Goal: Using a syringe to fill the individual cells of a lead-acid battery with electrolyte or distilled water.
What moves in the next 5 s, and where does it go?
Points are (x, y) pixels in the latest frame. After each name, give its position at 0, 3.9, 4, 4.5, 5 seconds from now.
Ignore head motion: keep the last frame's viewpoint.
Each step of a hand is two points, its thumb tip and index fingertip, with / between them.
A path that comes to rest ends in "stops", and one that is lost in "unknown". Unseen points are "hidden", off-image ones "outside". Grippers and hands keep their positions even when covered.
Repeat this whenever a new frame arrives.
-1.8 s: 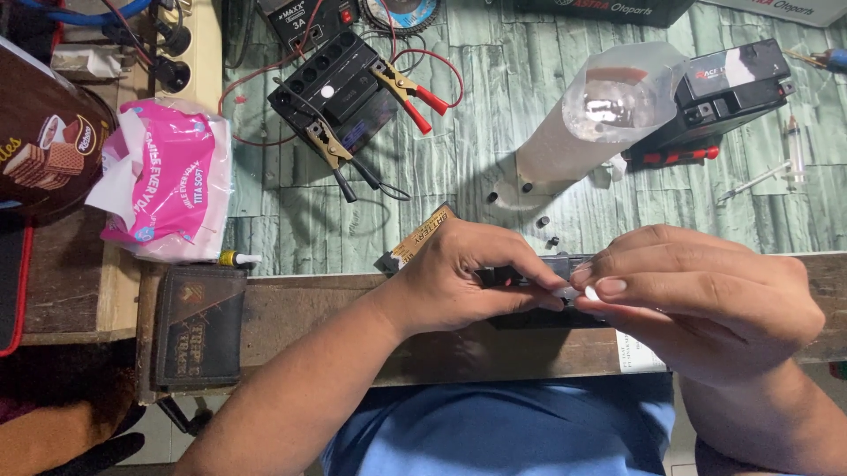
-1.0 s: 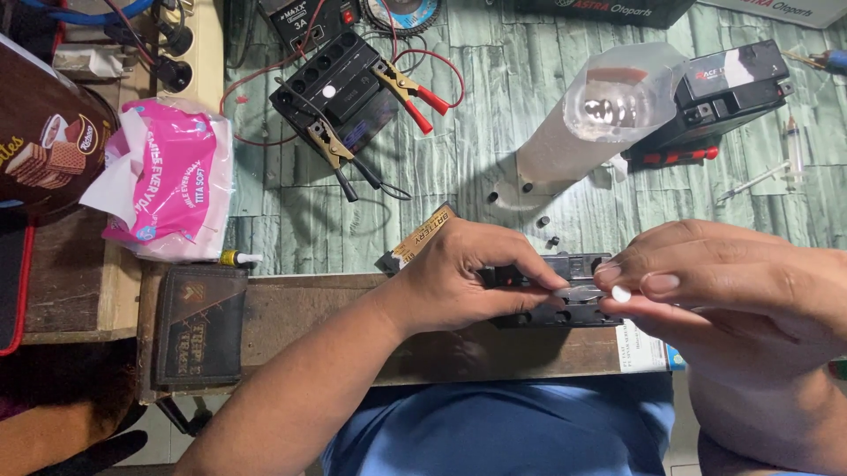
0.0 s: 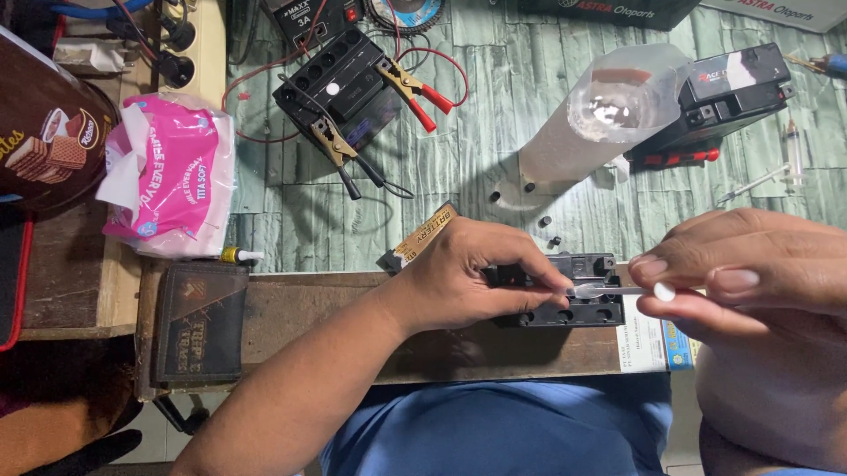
slim syringe with white plunger: (609, 291) (749, 262) (727, 279) (713, 288) (695, 288)
left hand: (557, 307)/(567, 287) (505, 208)/(540, 223) (512, 214)/(544, 225) (542, 244)/(552, 243) (567, 336)/(595, 258)
right hand: (641, 298)/(716, 288) (813, 273)/(824, 232) (787, 287)/(810, 265) (746, 292)/(788, 278) (698, 290)/(740, 284)

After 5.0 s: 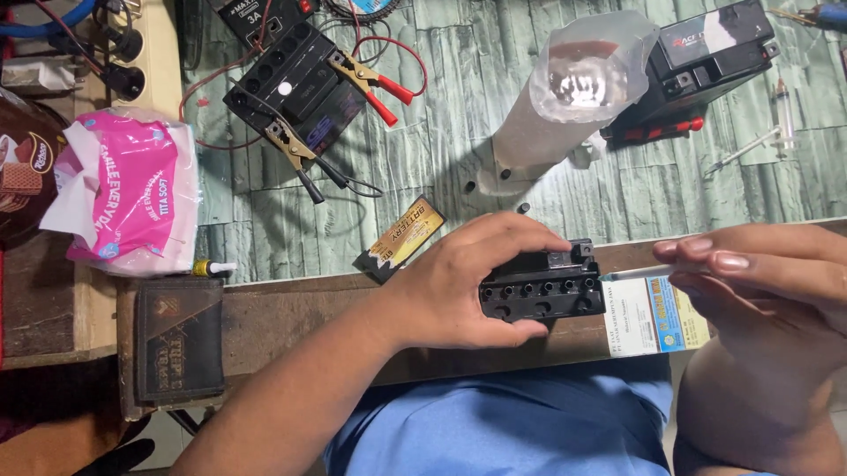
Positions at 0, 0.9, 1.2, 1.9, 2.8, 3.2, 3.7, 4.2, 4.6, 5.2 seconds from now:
slim syringe with white plunger: (675, 270) (648, 276) (651, 267) (636, 247) (589, 304) (567, 302) stops
left hand: (542, 330)/(565, 247) (624, 299)/(645, 266) (624, 288)/(635, 271) (602, 264)/(622, 255) (587, 301)/(597, 293) (566, 299)/(585, 282) (585, 323)/(585, 282) (583, 313)/(577, 277) (585, 319)/(567, 286) (584, 321)/(552, 286)
right hand: (679, 272)/(720, 264) (636, 282)/(674, 268) (662, 281)/(682, 266) (652, 242)/(664, 232) (604, 305)/(618, 267) (577, 300)/(603, 272) (576, 298)/(599, 278) (575, 297)/(605, 284) (571, 301)/(612, 283) (572, 302)/(613, 290)

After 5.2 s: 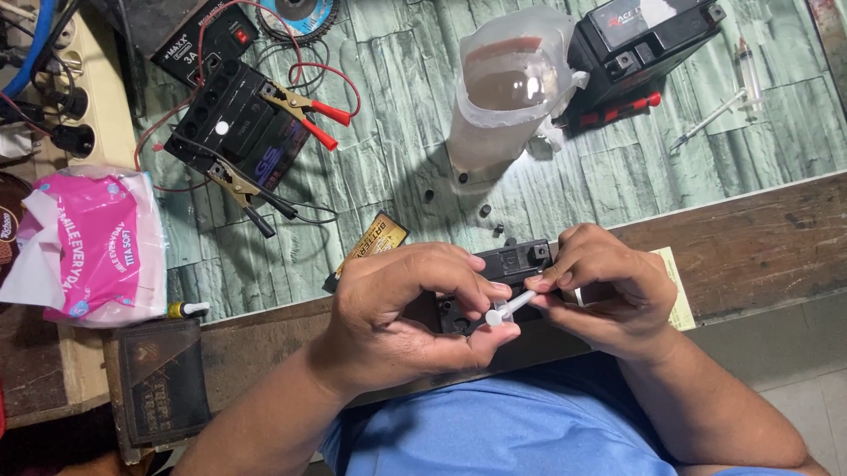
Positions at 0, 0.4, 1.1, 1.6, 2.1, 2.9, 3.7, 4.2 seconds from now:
slim syringe with white plunger: (513, 305) (511, 306) (510, 307) (507, 308) (504, 310) (500, 312) (495, 314) (493, 314)
left hand: (520, 335)/(479, 306) (510, 332)/(495, 304) (505, 333)/(492, 313) (496, 337)/(482, 316) (489, 342)/(473, 320) (475, 345)/(455, 331) (447, 358)/(430, 336) (440, 360)/(419, 341)

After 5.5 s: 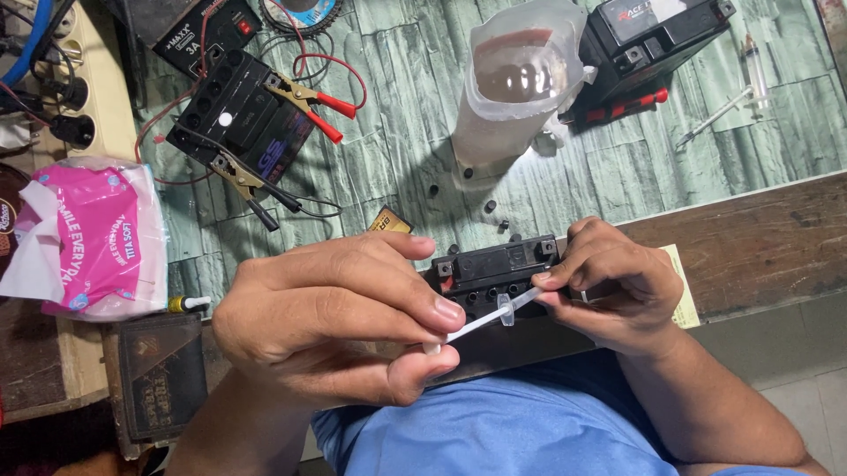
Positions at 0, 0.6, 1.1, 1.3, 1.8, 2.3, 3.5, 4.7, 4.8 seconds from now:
slim syringe with white plunger: (502, 311) (501, 312) (500, 312) (500, 313) (501, 312) (499, 313) (506, 279) outside outside
left hand: (455, 358)/(433, 336) (455, 360)/(433, 338) (451, 362)/(432, 335) (453, 361)/(430, 336) (453, 361)/(430, 336) (451, 361)/(428, 338) (501, 305)/(449, 268) outside outside
right hand: (535, 293)/(582, 288) (535, 294)/(583, 289) (535, 294)/(584, 291) (534, 293)/(583, 291) (535, 292)/(583, 289) (533, 294)/(582, 292) (535, 299)/(533, 258) (562, 22)/outside (554, 30)/outside

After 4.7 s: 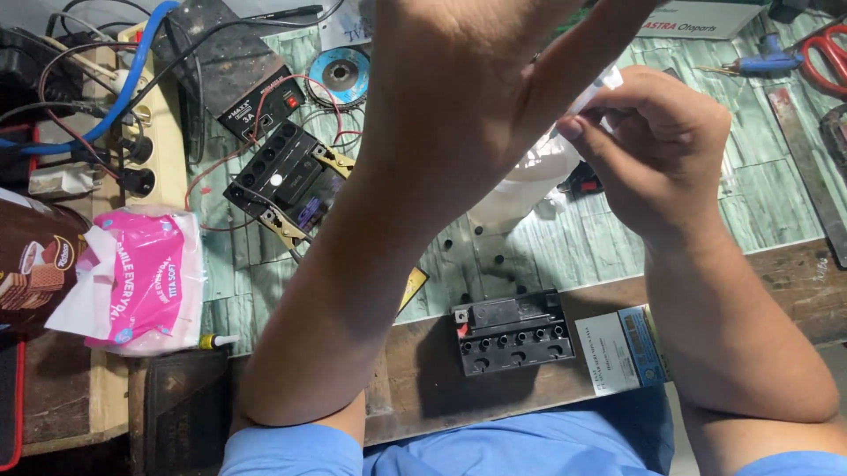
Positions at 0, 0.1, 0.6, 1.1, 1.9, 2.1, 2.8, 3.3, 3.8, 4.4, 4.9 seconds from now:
slim syringe with white plunger: (585, 95) (597, 93) (599, 94) (601, 96) (594, 102) (596, 101) (611, 92) (615, 89) (625, 78) (638, 64) (636, 80)
left hand: outside outside (645, 30)/outside (631, 26)/outside (622, 23)/outside (626, 25)/outside (625, 27)/outside (628, 43)/(664, 7) (647, 53)/(678, 24) (598, 82)/(664, 46) (607, 67)/(644, 63)
right hand: (562, 123)/(575, 102) (556, 127)/(574, 106) (557, 130)/(567, 104) (553, 127)/(566, 109) (549, 138)/(567, 114) (550, 136)/(562, 117) (556, 127)/(568, 111) (561, 129)/(575, 110) (579, 118)/(577, 115) (588, 97)/(579, 123) (593, 95)/(585, 128)

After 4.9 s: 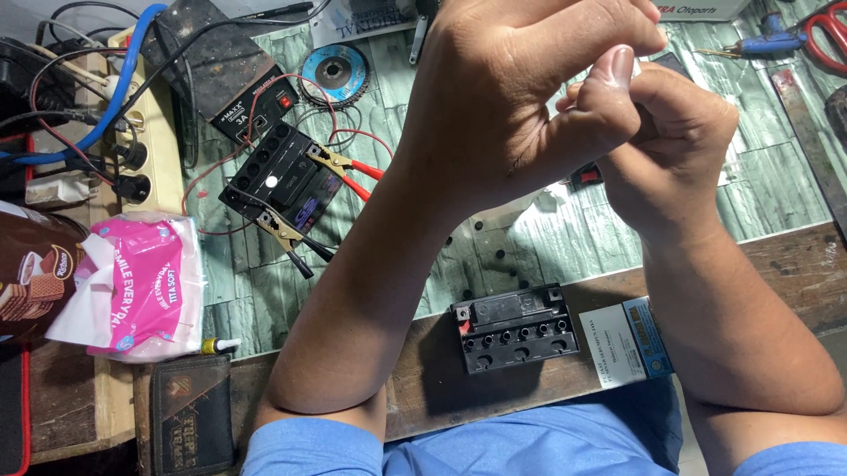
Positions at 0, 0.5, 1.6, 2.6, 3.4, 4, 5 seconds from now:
slim syringe with white plunger: (635, 66) (615, 80) (704, 330) (578, 417) (582, 416) (606, 336) (574, 319)
left hand: (604, 53)/(643, 47) (632, 87)/(677, 41) (548, 257)/(586, 239) (549, 441)/(572, 447) (554, 425)/(576, 431) (566, 342)/(569, 303) (560, 336)/(567, 315)
right hand: (591, 83)/(585, 117) (593, 96)/(590, 107) (653, 340)/(659, 314) (566, 406)/(578, 415) (574, 413)/(578, 405) (572, 338)/(598, 317) (582, 322)/(588, 306)

